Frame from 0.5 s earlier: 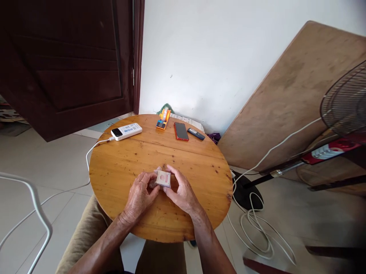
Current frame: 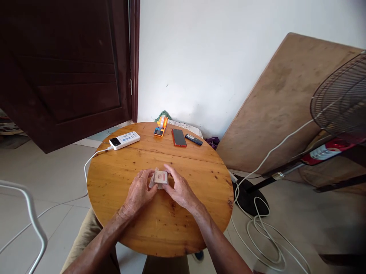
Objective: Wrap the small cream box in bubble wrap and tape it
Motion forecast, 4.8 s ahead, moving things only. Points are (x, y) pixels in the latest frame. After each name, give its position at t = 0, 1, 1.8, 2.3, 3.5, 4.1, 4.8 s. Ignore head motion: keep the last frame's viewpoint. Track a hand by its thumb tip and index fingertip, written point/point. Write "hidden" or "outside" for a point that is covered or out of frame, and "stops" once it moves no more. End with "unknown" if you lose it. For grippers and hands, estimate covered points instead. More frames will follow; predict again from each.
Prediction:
small cream box with red logo: (161, 178) (162, 180) (162, 181) (161, 181) (157, 186) (158, 183) (160, 185)
left hand: (153, 183)/(155, 172) (155, 188)/(154, 166) (154, 186)/(155, 165) (155, 186)/(155, 165) (151, 189)/(153, 164) (157, 185)/(159, 173) (149, 175)/(144, 166)
right hand: (165, 185)/(163, 164) (168, 187)/(167, 172) (171, 174)/(168, 175) (164, 179)/(162, 177) (170, 138)/(167, 140) (160, 162)/(166, 161) (181, 175)/(179, 179)

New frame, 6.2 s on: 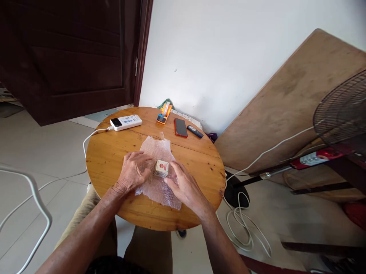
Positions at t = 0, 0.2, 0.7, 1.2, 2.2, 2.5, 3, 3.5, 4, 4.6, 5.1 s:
small cream box with red logo: (162, 168) (161, 167) (199, 169) (200, 170) (200, 170) (198, 172) (179, 168) (167, 164) (162, 167) stops
bubble wrap sheet: (158, 174) (157, 174) (154, 167) (154, 169) (160, 165) (159, 168) stops
left hand: (146, 169)/(152, 160) (149, 175)/(157, 160) (151, 186)/(159, 168) (148, 187)/(155, 165) (164, 191)/(169, 182) (171, 195)/(173, 181) (170, 196)/(174, 179) (154, 185)/(159, 175) (148, 185)/(153, 165) stops
right hand: (167, 177)/(166, 162) (163, 174)/(160, 162) (198, 172)/(201, 163) (144, 161)/(142, 165) (171, 183)/(174, 173) (192, 171)/(192, 160) (180, 171)/(179, 158) (169, 164)/(168, 158) (163, 176)/(165, 157) (165, 176)/(161, 160) (165, 203)/(160, 190)

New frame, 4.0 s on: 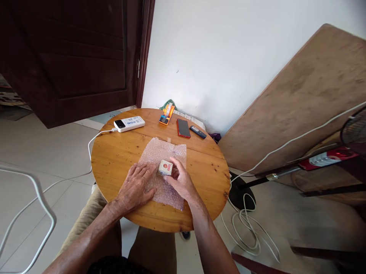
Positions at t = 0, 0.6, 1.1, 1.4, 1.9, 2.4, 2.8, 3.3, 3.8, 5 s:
small cream box with red logo: (165, 168) (165, 168) (165, 168) (165, 168) (165, 168) (165, 172) (165, 176) (165, 177) hidden hidden
bubble wrap sheet: (162, 170) (162, 170) (162, 170) (165, 169) (167, 157) (168, 158) (169, 162) (170, 160) stops
left hand: (151, 186)/(156, 166) (151, 186)/(155, 166) (151, 185)/(156, 166) (154, 192)/(158, 172) (160, 168)/(160, 169) (163, 168)/(160, 171) (160, 172)/(159, 176) (161, 171)/(162, 171) (158, 167)/(159, 166) (164, 167)/(162, 170)
right hand: (166, 177)/(168, 158) (168, 177)/(164, 161) (168, 204)/(163, 192) (173, 192)/(167, 195) (178, 167)/(174, 171) (175, 167)/(172, 171) (174, 170)/(172, 174) (175, 182)/(167, 178) (163, 185)/(159, 174) (162, 183)/(161, 163)

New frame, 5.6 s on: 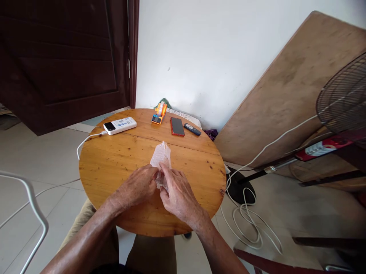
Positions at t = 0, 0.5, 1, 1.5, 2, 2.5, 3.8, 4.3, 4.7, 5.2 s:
bubble wrap sheet: (161, 161) (165, 170) (164, 167) (166, 168) (162, 162) (161, 161) (159, 164) stops
left hand: (150, 181)/(157, 182) (157, 176)/(157, 181) (156, 177)/(156, 181) (156, 177)/(157, 181) (158, 177)/(160, 179) (164, 180)/(160, 182) (155, 177)/(157, 178) (155, 177)/(159, 165) (155, 177)/(158, 167) (156, 177)/(161, 159)
right hand: (166, 187)/(158, 164) (176, 181)/(181, 167) (165, 181)/(166, 175) (172, 181)/(175, 182) (164, 168)/(167, 160) (167, 175)/(169, 159) (168, 169)/(162, 169) (166, 168)/(159, 169) stops

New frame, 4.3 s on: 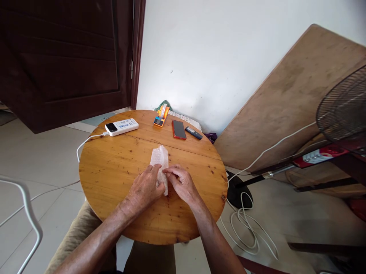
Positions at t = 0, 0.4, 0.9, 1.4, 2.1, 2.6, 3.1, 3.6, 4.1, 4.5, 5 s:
small cream box with red logo: (161, 181) (161, 181) (162, 181) (161, 182) (161, 181) (161, 180) (160, 179) (158, 180) (160, 185) (159, 188) (158, 191)
bubble wrap sheet: (160, 167) (160, 167) (161, 167) (160, 166) (160, 167) (161, 166) (161, 168) (161, 173) (160, 184) (159, 187) (158, 189)
left hand: (156, 181)/(161, 168) (157, 181)/(160, 171) (158, 181)/(163, 162) (159, 182)/(163, 171) (159, 183)/(162, 176) (158, 182)/(161, 176) (156, 181)/(155, 168) (156, 181)/(154, 160) (155, 182)/(157, 166) (150, 185)/(157, 175) (152, 188)/(158, 176)
right hand: (168, 173)/(161, 172) (167, 172)/(160, 172) (167, 171)/(160, 172) (165, 170)/(159, 173) (160, 157)/(163, 160) (163, 157)/(166, 160) (163, 167)/(162, 166) (165, 172)/(164, 173) (168, 187)/(161, 185) (167, 191)/(159, 190) (166, 191)/(158, 189)

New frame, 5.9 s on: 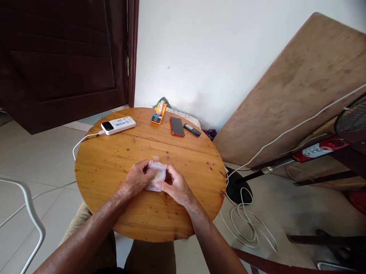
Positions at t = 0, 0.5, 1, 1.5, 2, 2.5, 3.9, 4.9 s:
left hand: (155, 171)/(156, 169) (157, 178)/(160, 164) (158, 177)/(157, 158) (158, 176)/(158, 159) (157, 177)/(158, 158) (157, 177)/(157, 155) (157, 165)/(155, 156) (155, 167)/(154, 157)
right hand: (156, 183)/(156, 168) (159, 174)/(157, 170) (161, 173)/(159, 167) (162, 173)/(159, 168) (165, 171)/(162, 164) (159, 161)/(158, 163) (160, 164)/(155, 168) (162, 174)/(155, 169)

